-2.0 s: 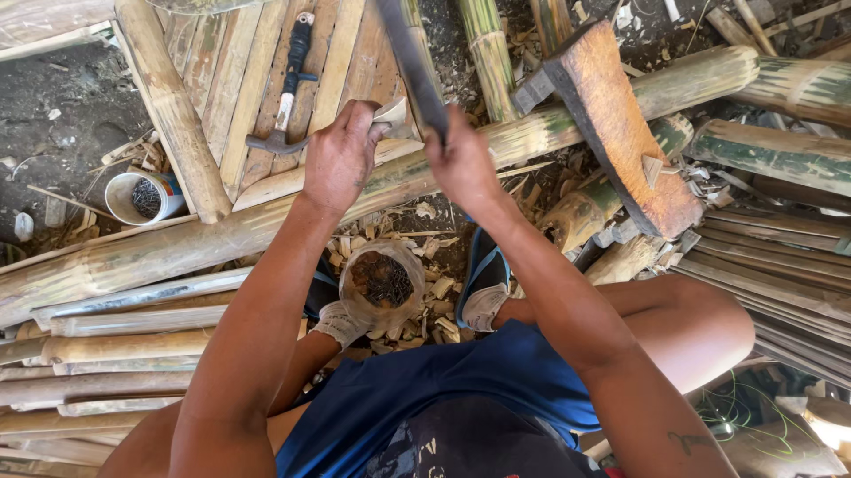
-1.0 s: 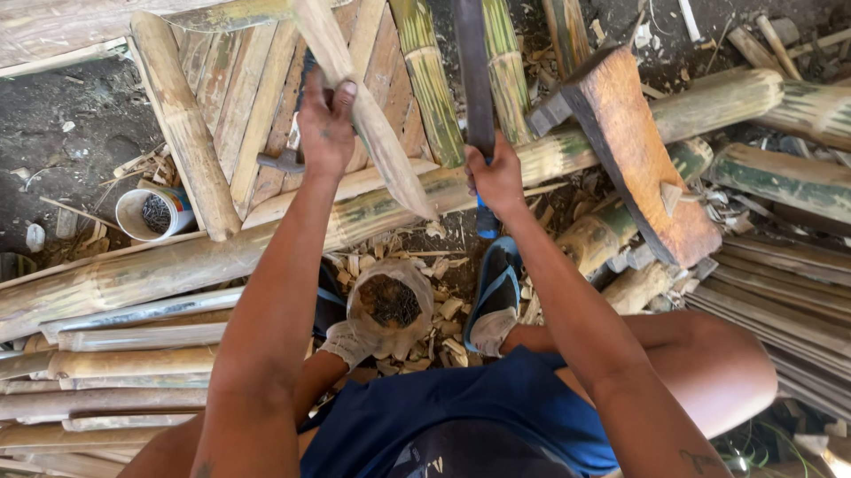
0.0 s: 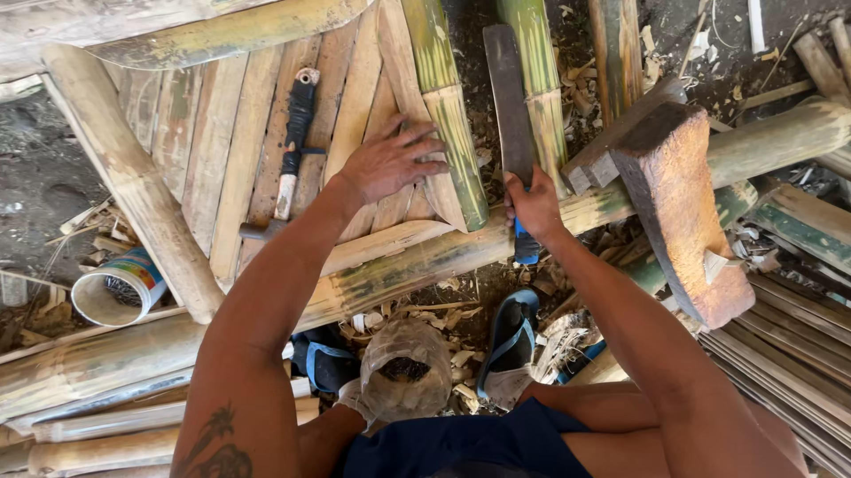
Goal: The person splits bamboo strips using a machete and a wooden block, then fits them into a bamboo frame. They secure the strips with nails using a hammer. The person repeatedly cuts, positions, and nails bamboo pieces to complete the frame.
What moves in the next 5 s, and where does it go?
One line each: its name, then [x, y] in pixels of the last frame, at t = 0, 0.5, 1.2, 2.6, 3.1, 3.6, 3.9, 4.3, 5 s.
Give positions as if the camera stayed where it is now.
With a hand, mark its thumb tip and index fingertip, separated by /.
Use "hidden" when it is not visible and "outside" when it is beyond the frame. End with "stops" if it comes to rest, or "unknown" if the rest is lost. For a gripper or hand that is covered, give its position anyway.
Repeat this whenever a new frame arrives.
blue-handled machete: [515, 139] [511, 148] [562, 159] [704, 246] [716, 243] [752, 263] [722, 247] [724, 245] [639, 213]
pale pointed bamboo strip: [415, 109] [412, 117] [411, 125] [565, 334] [568, 331] [560, 325] [558, 324] [552, 320] [394, 141]
left hand: [418, 187]/[450, 169] [412, 182]/[446, 166] [414, 175]/[442, 159] [631, 276]/[616, 290] [637, 277]/[619, 289] [621, 275]/[607, 284] [630, 277]/[612, 282] [624, 275]/[607, 276] [408, 207]/[455, 196]
right hand: [505, 179]/[507, 182] [502, 183]/[506, 187] [547, 226]/[553, 204] [668, 300]/[688, 298] [670, 309]/[680, 307] [688, 314]/[706, 319] [673, 299]/[685, 302] [674, 299]/[686, 303] [607, 281]/[623, 281]

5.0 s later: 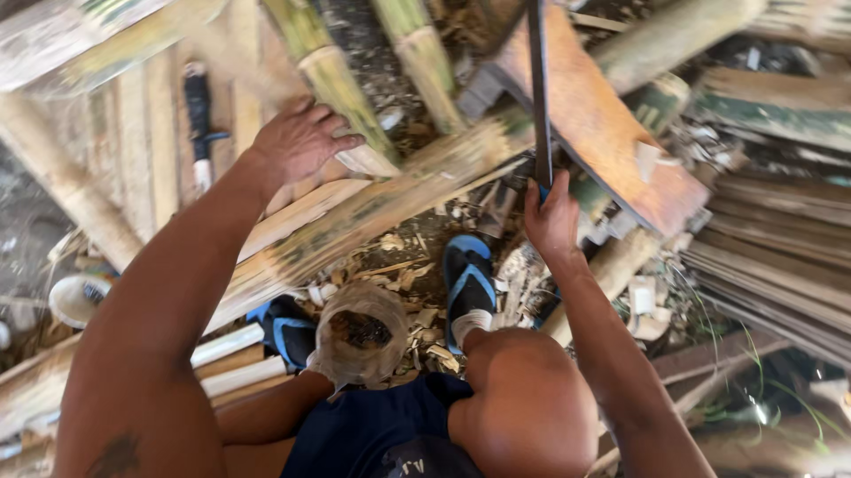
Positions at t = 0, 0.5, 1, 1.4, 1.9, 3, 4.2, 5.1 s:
blue-handled machete: [541, 106] [397, 109] [403, 96] [405, 95] [417, 98] [634, 94] [673, 112] [660, 173]
pale pointed bamboo strip: [282, 96] [279, 84] [287, 86] [290, 87] [307, 93] [498, 115] [566, 125] [357, 185]
left hand: [317, 158]/[361, 138] [305, 152]/[345, 136] [302, 156]/[341, 139] [307, 150]/[338, 131] [314, 108]/[333, 89] [538, 118]/[546, 99] [545, 146]/[527, 142] [344, 192]/[384, 179]
right hand: [531, 183]/[547, 179] [418, 161]/[429, 149] [419, 162]/[432, 158] [420, 157]/[435, 152] [427, 163]/[442, 159] [632, 146]/[643, 150] [625, 175]/[658, 163] [426, 242]/[421, 215]

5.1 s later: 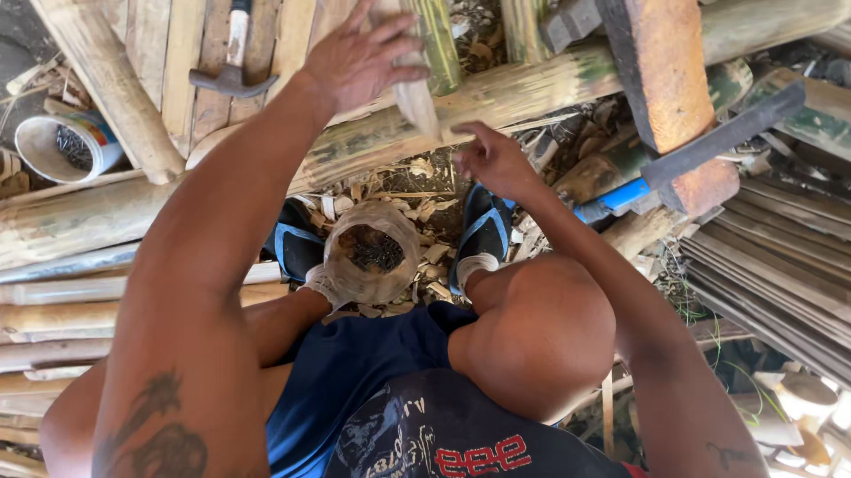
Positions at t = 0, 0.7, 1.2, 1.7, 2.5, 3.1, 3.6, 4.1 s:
pale pointed bamboo strip: [406, 66] [410, 63] outside stops
claw hammer with black grip: [238, 29] [238, 29] [281, 104] [367, 52] [461, 114] [436, 106] [438, 111] [452, 115]
left hand: [381, 78]/[427, 75] [293, 127]/[308, 104] [327, 218]/[337, 207] [383, 254]/[387, 250] [380, 236]/[387, 221] [357, 88]/[358, 84] outside outside
right hand: [455, 156]/[455, 126] [431, 99]/[444, 53] [306, 110]/[288, 93] [293, 92]/[285, 83] [425, 77]/[448, 54] [410, 62]/[432, 54] [414, 74]/[434, 58] [433, 66]/[450, 49]

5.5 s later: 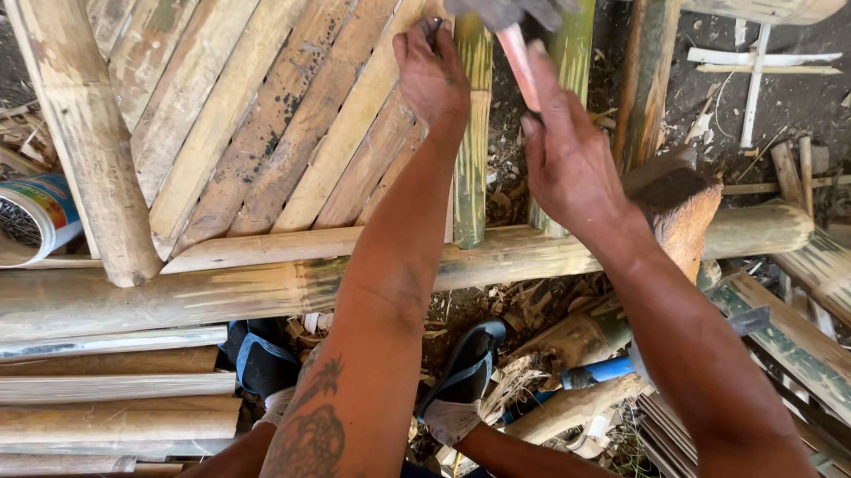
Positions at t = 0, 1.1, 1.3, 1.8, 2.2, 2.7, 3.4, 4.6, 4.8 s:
claw hammer with black grip: [527, 82] [484, 54] [467, 45] [467, 42] [479, 48] [484, 53] [490, 41] [469, 223] [468, 222]
left hand: [441, 27]/[432, 29] [446, 33]/[436, 40] [446, 32]/[437, 36] [445, 32]/[436, 36] [444, 37]/[432, 34] [440, 75]/[427, 49] [454, 201]/[443, 142] [349, 372]/[368, 336] [351, 366]/[369, 339]
right hand: [532, 125]/[544, 63] [501, 93]/[471, 38] [501, 91]/[472, 32] [496, 99]/[471, 39] [495, 94]/[481, 41] [499, 99]/[489, 34] [513, 94]/[490, 35] [460, 238]/[474, 224] [460, 240]/[473, 226]

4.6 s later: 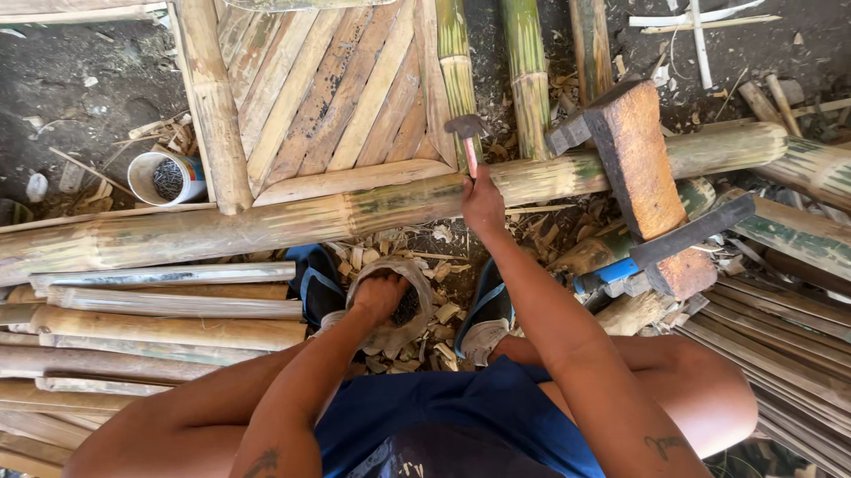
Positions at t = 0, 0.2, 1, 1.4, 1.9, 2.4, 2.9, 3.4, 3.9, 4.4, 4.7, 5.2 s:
claw hammer with black grip: [472, 166] [472, 166] [490, 171] [515, 155] [477, 150] [474, 146] [474, 146] [479, 139] [482, 150] [489, 155] [488, 144] [473, 31]
left hand: [387, 301]/[402, 275] [388, 297]/[403, 278] [444, 203]/[447, 201] [460, 135]/[455, 131] [457, 137]/[448, 120] [456, 138]/[450, 124] [470, 170]/[439, 118] [469, 167]/[436, 115] [468, 166]/[436, 113] stops
right hand: [466, 177]/[476, 167] [466, 180]/[476, 170] [480, 178]/[488, 172] [516, 179]/[520, 140] [489, 174]/[471, 135] [489, 174]/[471, 134] [487, 169]/[471, 135] [490, 164]/[475, 126] [499, 177]/[482, 144] [504, 181]/[487, 146] [506, 166]/[485, 127] [483, 64]/[471, 13]

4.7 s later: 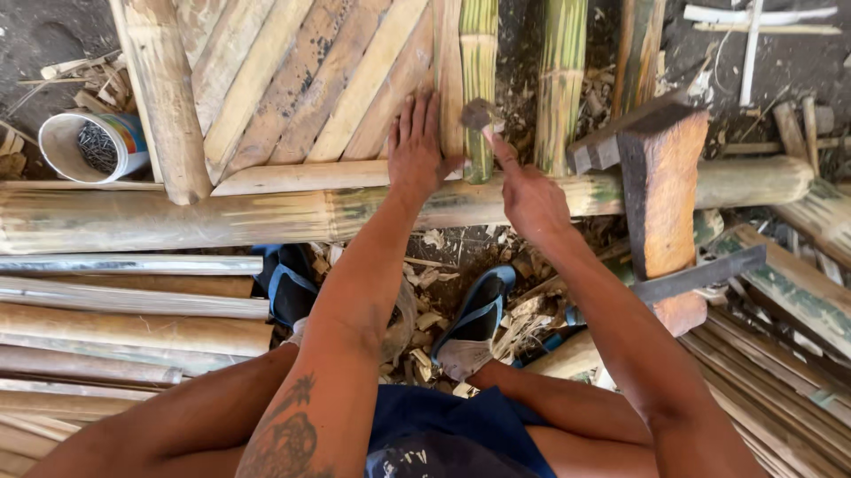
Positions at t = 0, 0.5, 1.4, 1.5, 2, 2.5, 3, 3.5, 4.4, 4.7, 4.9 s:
blue-handled machete: [681, 281] [681, 281] [681, 281] [681, 281] hidden hidden hidden hidden [648, 299] [675, 319] [637, 283]
claw hammer with black grip: [496, 143] outside [462, 236] [447, 235] [415, 258] [386, 280] stops
flat tan bamboo slat: hidden hidden hidden hidden outside outside outside [77, 343] [589, 374] [546, 377] [540, 387]
left hand: [467, 160]/[430, 90] [467, 160]/[428, 87] outside outside outside outside/[92, 466] outside [63, 295]/[53, 275] [617, 359]/[603, 351] [603, 345]/[590, 349] [611, 351]/[599, 350]
right hand: [515, 174]/[497, 125] [501, 36]/outside [456, 248]/[465, 213] [434, 233]/[440, 200] [122, 378]/[103, 370] [109, 433]/[101, 427] [104, 388]/[110, 379] [135, 368]/[138, 354] [595, 353]/[605, 354] [641, 386]/[670, 390] [616, 350]/[635, 354]

